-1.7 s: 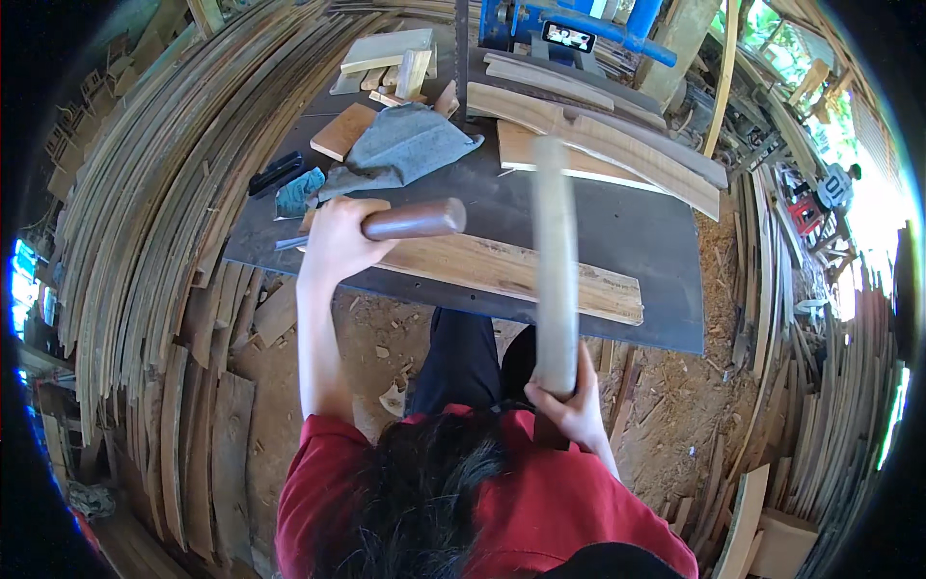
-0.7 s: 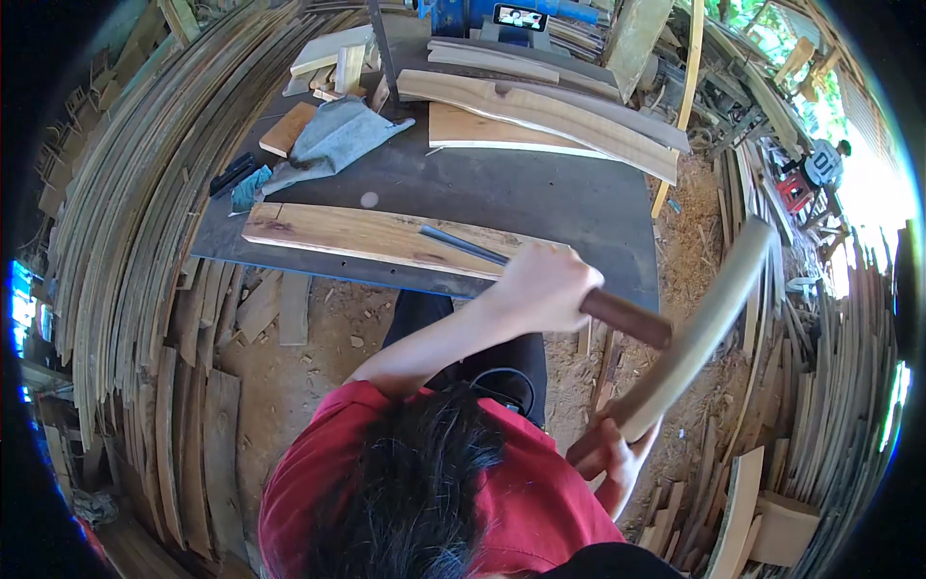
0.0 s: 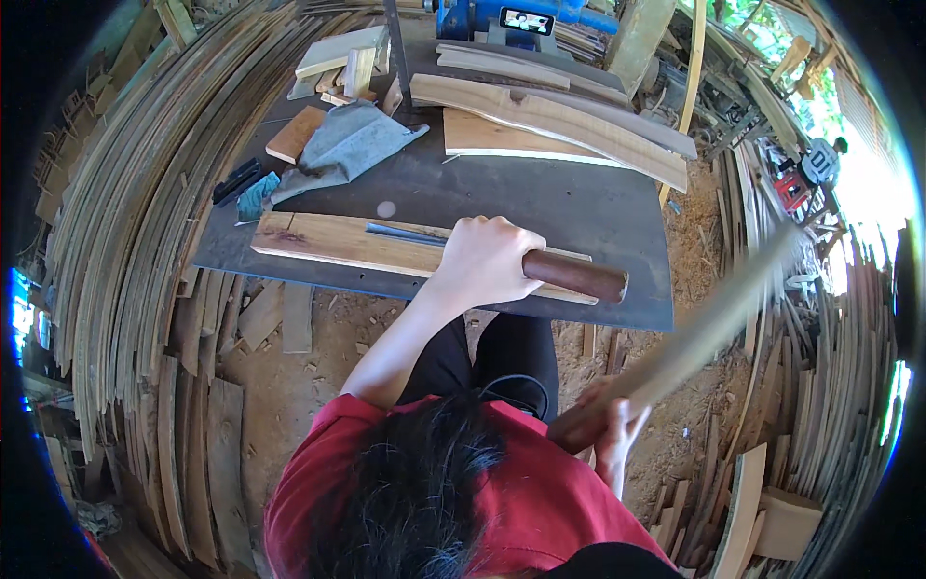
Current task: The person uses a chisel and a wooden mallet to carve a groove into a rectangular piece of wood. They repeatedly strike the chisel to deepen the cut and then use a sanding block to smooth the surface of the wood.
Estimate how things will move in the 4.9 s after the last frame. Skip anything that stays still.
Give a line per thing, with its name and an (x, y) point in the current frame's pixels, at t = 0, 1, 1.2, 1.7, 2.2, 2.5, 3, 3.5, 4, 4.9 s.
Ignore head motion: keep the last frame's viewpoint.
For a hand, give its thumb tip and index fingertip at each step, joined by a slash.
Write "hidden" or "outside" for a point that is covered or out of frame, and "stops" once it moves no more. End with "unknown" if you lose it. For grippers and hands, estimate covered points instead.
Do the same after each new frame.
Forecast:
chisel with brown wooden handle: (496, 256) (398, 229) (399, 229) (386, 231) (375, 231) (498, 303) (550, 296) (498, 267) (451, 256) (365, 240)
long wooden club mallet: (683, 353) (598, 284) (604, 287) (530, 284) (549, 287) (678, 304) (689, 362) (711, 366) (703, 347) (589, 276)
left hand: (534, 275)/(524, 264) (433, 232)/(425, 226) (428, 236)/(422, 230) (416, 239)/(410, 233) (408, 238)/(404, 232) (524, 328)/(530, 316) (589, 319)/(587, 309) (534, 284)/(537, 270) (487, 272)/(488, 257) (402, 248)/(399, 234)
right hand: (611, 404)/(624, 368) (555, 368)/(574, 342) (540, 368)/(561, 331) (513, 373)/(535, 343) (526, 369)/(545, 343) (626, 360)/(662, 337) (647, 425)/(677, 395) (660, 417)/(671, 391) (628, 394)/(636, 368) (526, 362)/(548, 327)

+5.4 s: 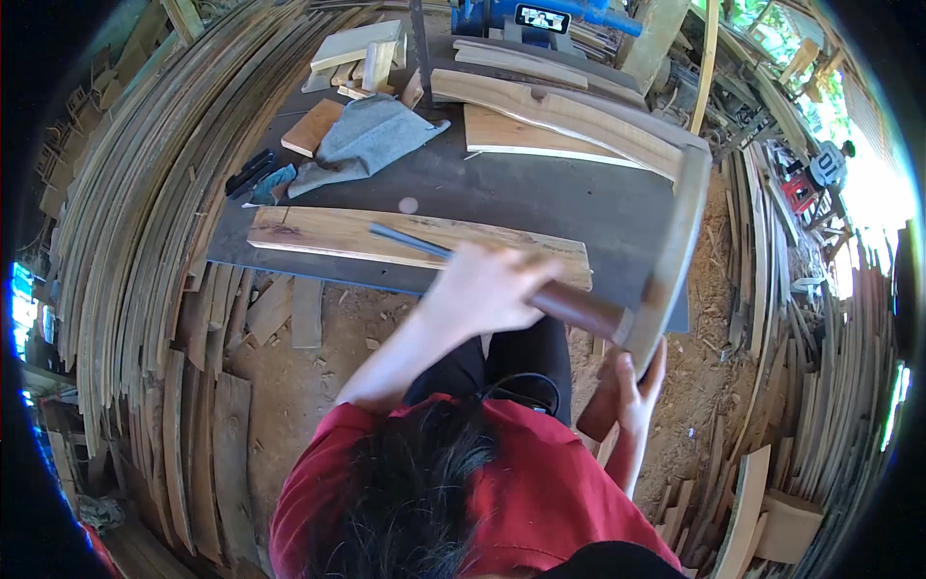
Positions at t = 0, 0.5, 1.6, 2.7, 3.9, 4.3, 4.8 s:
chisel with brown wooden handle: (499, 276) (590, 301) (481, 260) (377, 239) (438, 277) (612, 347) (612, 336)
long wooden club mallet: (661, 294) (750, 401) (678, 323) (521, 274) (632, 252) (780, 405) (775, 430)
left hand: (525, 302)/(545, 272) (622, 332)/(623, 318) (520, 273)/(523, 254) (419, 248)/(418, 233) (466, 290)/(478, 259) (633, 387)/(648, 373) (644, 362)/(653, 348)
right hand: (620, 360)/(638, 338) (718, 417)/(713, 396) (644, 382)/(643, 357) (507, 368)/(529, 328) (594, 337)/(611, 308) (740, 425)/(746, 392) (725, 453)/(738, 409)

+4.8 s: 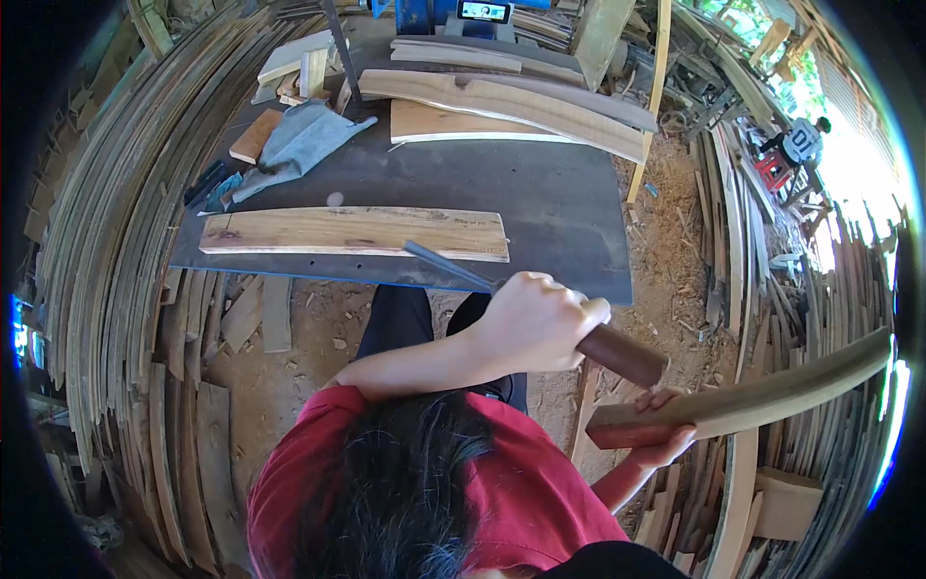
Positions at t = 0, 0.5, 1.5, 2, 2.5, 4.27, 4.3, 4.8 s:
chisel with brown wooden handle: (535, 310) (477, 267) (366, 241) (327, 236) (289, 225) (429, 245) (421, 241) (353, 231)
long wooden club mallet: (745, 405) (668, 339) (627, 303) (475, 250) (428, 249) (603, 301) (608, 301) (593, 278)
left hand: (575, 336)/(583, 320) (536, 283)/(528, 274) (406, 249)/(409, 228) (354, 238)/(353, 224) (326, 230)/(329, 211) (483, 260)/(485, 242) (474, 251)/(475, 233) (398, 231)/(395, 216)
right hand: (686, 433)/(701, 385) (606, 407)/(626, 371) (521, 370)/(562, 326) (456, 353)/(488, 303) (430, 341)/(455, 291) (564, 388)/(584, 345) (553, 387)/(579, 342) (537, 348)/(566, 312)

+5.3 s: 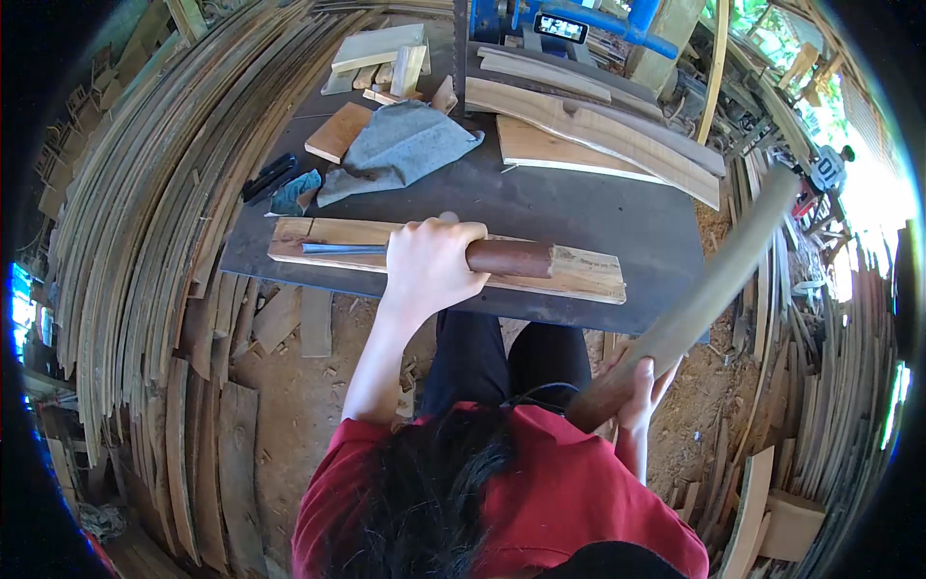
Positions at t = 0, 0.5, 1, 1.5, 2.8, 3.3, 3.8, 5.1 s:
chisel with brown wooden handle: (428, 253) (385, 244) (357, 237) (563, 291) (622, 286) (583, 283) (541, 262) (358, 236)
long wooden club mallet: (697, 311) (681, 287) (555, 256) (694, 296) (751, 375) (712, 343) (645, 316) (524, 272)
left hand: (474, 259)/(471, 245) (451, 249)/(443, 239) (406, 244)/(399, 238) (552, 270)/(537, 252) (619, 301)/(619, 291) (600, 307)/(604, 291) (565, 275)/(563, 259) (401, 234)/(401, 215)
right hand: (640, 362)/(657, 331) (591, 352)/(607, 316) (526, 353)/(549, 298) (647, 353)/(668, 325) (710, 402)/(719, 377) (669, 394)/(678, 361) (617, 392)/(633, 357) (520, 342)/(535, 301)

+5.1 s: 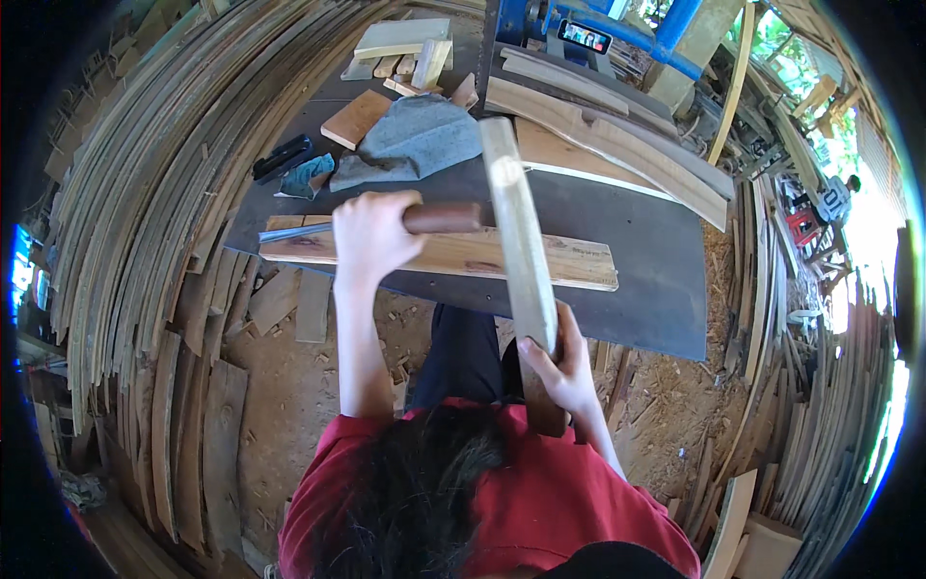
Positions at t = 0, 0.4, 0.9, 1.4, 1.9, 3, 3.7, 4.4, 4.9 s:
chisel with brown wooden handle: (372, 224) (463, 208) (477, 208) stops
long wooden club mallet: (530, 275) (656, 235) (657, 252) (651, 240) stops
rectangular wooden plank with marked line: (440, 250) (440, 250) (440, 250) (440, 250) (440, 245) (468, 265) (466, 258) (470, 249) (467, 244)
grey-blue sanding cloth: (412, 140) (412, 140) (412, 140) (419, 128) (354, 83) (442, 230) (364, 205) (416, 201) (524, 263)
left hand: (411, 226)/(412, 208) (531, 243)/(512, 196) (509, 181)/(508, 162) (443, 136)/(434, 93) (329, 76)/(325, 48) (433, 237)/(424, 205) (358, 214)/(343, 190) (426, 211)/(396, 183) (542, 271)/(515, 232)
right hand: (521, 344)/(538, 305) (653, 310)/(678, 286) (672, 287)/(689, 258) (661, 252)/(673, 225) (556, 286)/(567, 235) (577, 321)/(600, 271) (578, 319)/(599, 273) stops

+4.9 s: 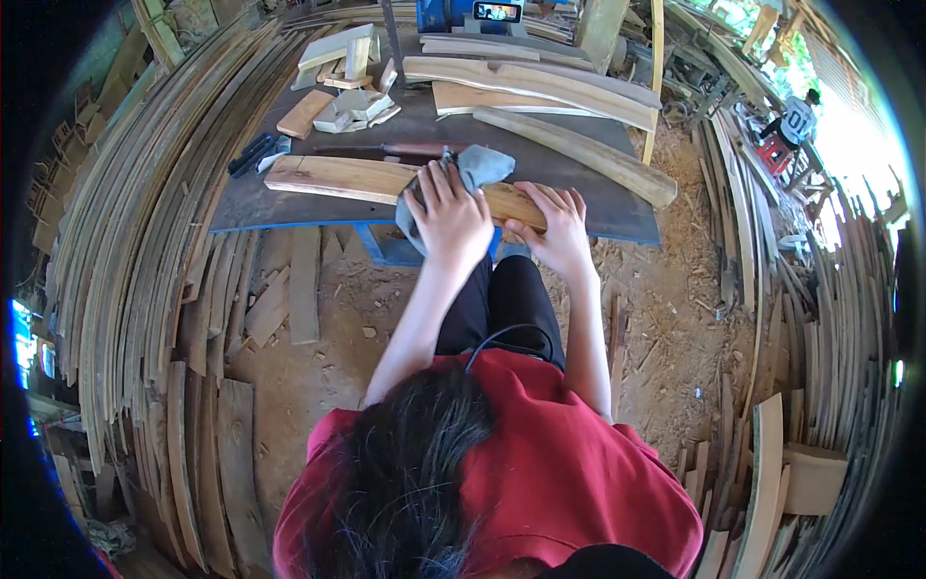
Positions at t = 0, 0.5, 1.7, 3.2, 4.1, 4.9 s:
chisel with brown wooden handle: (394, 151) (394, 151) (394, 151) (430, 159) (432, 133) (432, 133)
grey-blue sanding cloth: (453, 185) (343, 162) (325, 161) (385, 161) (383, 163) (421, 187)
left hand: (474, 193)/(445, 166) (358, 155)/(334, 147) (337, 154)/(316, 145) (379, 170)/(370, 159) (382, 170)/(373, 156) (447, 188)/(432, 172)
right hand: (509, 224)/(522, 186) (504, 223)/(521, 186) (505, 226)/(522, 188) (458, 164)/(467, 140) (535, 135)/(536, 121) (630, 266)/(622, 268)

